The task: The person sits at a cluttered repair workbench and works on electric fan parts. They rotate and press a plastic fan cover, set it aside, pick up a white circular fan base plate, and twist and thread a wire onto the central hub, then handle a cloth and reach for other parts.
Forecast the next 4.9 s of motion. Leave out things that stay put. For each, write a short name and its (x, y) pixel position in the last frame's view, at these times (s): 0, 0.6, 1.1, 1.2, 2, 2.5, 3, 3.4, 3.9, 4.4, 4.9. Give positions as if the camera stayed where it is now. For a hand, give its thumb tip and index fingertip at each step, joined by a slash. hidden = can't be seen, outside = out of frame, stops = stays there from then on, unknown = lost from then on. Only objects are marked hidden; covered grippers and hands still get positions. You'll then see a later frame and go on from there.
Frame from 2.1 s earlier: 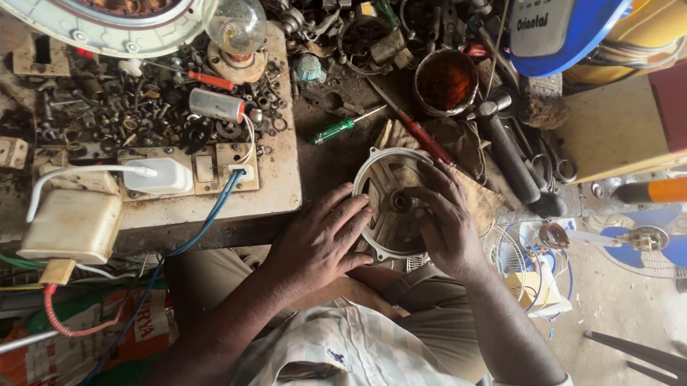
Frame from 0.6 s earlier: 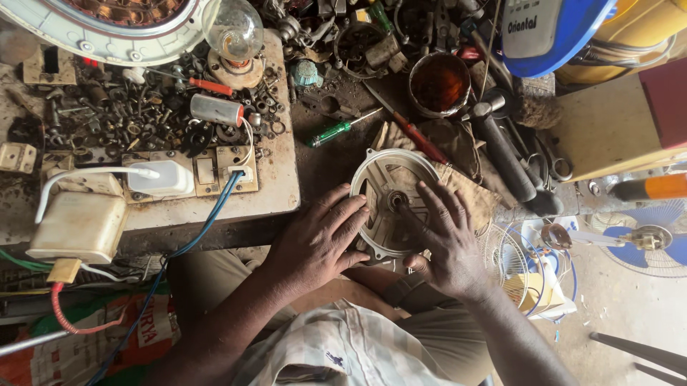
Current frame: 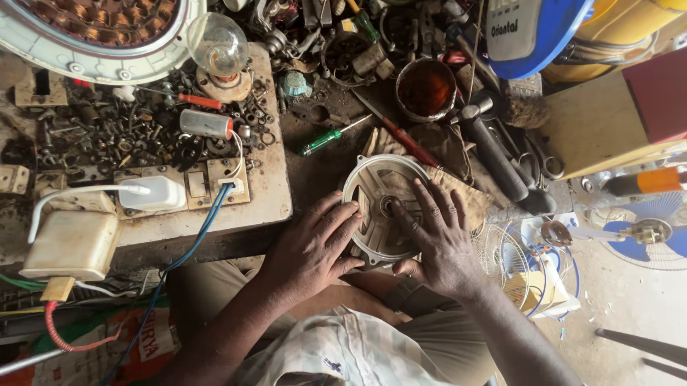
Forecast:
left hand: (361, 267)/(357, 213) (354, 256)/(354, 217) (340, 250)/(343, 220) (339, 247)/(342, 219) (369, 269)/(353, 256) (348, 248)/(354, 236) (353, 262)/(358, 245) (370, 259)/(377, 246) (347, 249)/(348, 222) (349, 246)/(353, 226) (352, 251)/(354, 228)
right hand: (389, 270)/(395, 200) (394, 259)/(399, 202) (381, 264)/(387, 200) (381, 263)/(387, 201) (383, 248)/(385, 210) (386, 242)/(387, 208) (389, 254)/(385, 205) (390, 238)/(385, 198) (386, 238)/(387, 203) (399, 226)/(397, 194) (387, 232)/(388, 197)

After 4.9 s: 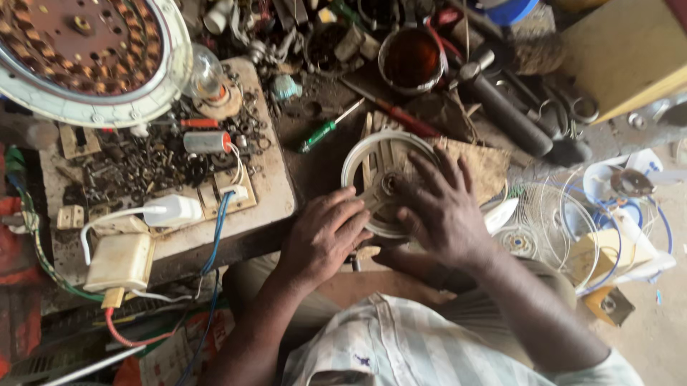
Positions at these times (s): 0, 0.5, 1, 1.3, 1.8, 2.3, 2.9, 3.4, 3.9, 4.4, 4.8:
right hand: (400, 212)/(396, 178) (413, 205)/(407, 175) (411, 212)/(400, 189) (415, 213)/(403, 181) (411, 215)/(400, 191) (408, 205)/(395, 180) (406, 208)/(393, 179) (419, 204)/(407, 179) (407, 215)/(400, 187) (404, 209)/(394, 178) (409, 215)/(397, 189)

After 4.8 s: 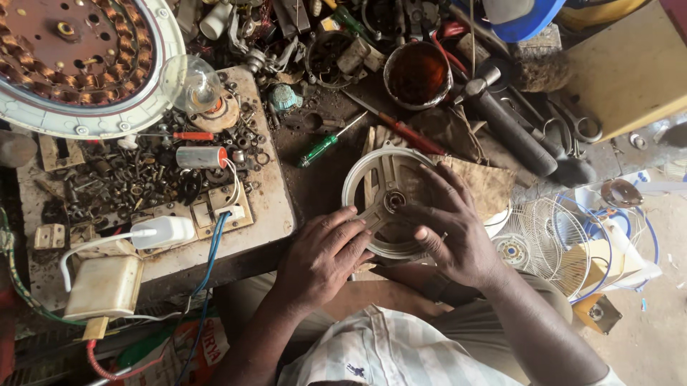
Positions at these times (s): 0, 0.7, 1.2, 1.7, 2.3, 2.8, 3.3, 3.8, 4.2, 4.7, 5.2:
right hand: (412, 234)/(400, 206) (417, 231)/(399, 208) (405, 234)/(399, 208) (397, 229)/(397, 189) (378, 262)/(397, 194) (405, 257)/(394, 192) (403, 253)/(392, 191) (408, 248)/(398, 204) (404, 251)/(396, 190) (411, 243)/(412, 188) (391, 252)/(393, 195)

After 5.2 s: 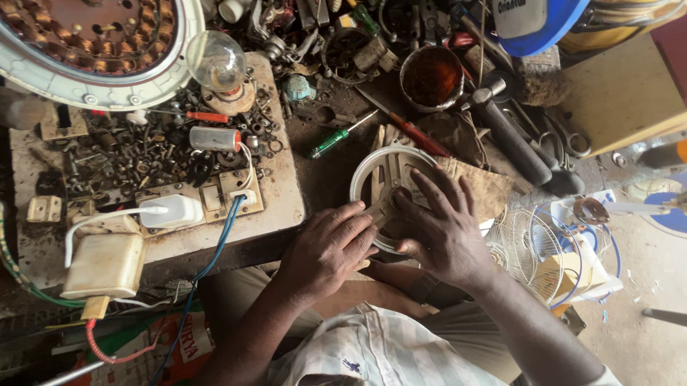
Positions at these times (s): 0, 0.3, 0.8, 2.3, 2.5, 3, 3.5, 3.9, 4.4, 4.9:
right hand: (392, 249)/(397, 193) (404, 233)/(410, 182) (402, 238)/(399, 197) (401, 247)/(400, 184) (400, 257)/(395, 198) (420, 262)/(408, 191) (416, 256)/(428, 189) (439, 247)/(423, 195) (422, 247)/(420, 198) (404, 243)/(411, 177)

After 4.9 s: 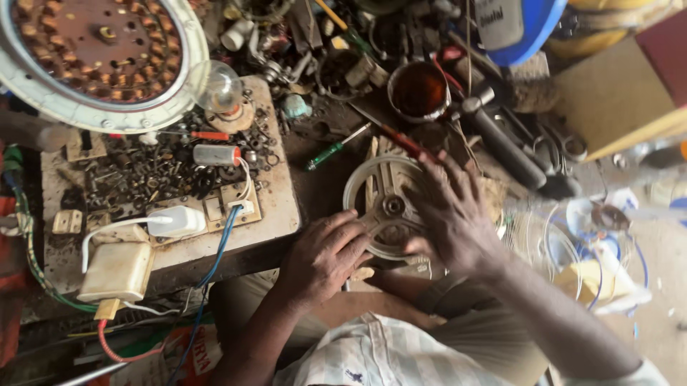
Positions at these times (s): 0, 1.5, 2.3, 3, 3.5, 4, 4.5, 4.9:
right hand: (398, 249)/(404, 185) (416, 241)/(411, 202) (420, 242)/(407, 210) (412, 242)/(401, 213) (404, 240)/(392, 203) (417, 240)/(404, 205) (394, 241)/(386, 208) (406, 237)/(398, 206)

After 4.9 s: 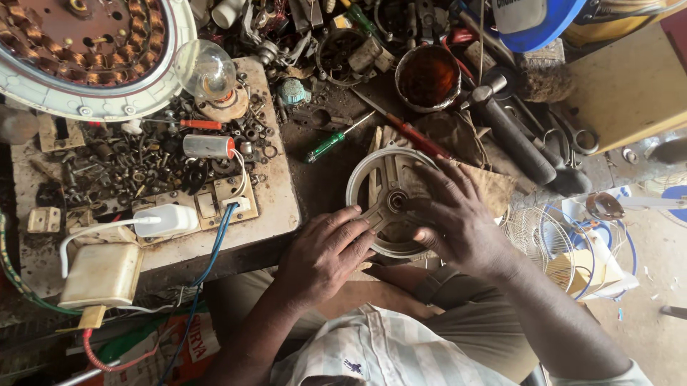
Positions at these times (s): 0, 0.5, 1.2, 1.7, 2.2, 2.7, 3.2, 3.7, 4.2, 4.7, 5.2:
right hand: (411, 233)/(403, 200) (430, 216)/(416, 186) (428, 219)/(405, 192) (415, 231)/(412, 193) (416, 246)/(416, 194) (426, 262)/(422, 200) (440, 178)/(409, 200) (425, 174)/(406, 200) (397, 207)/(383, 193) (408, 222)/(415, 178) (407, 238)/(401, 202)

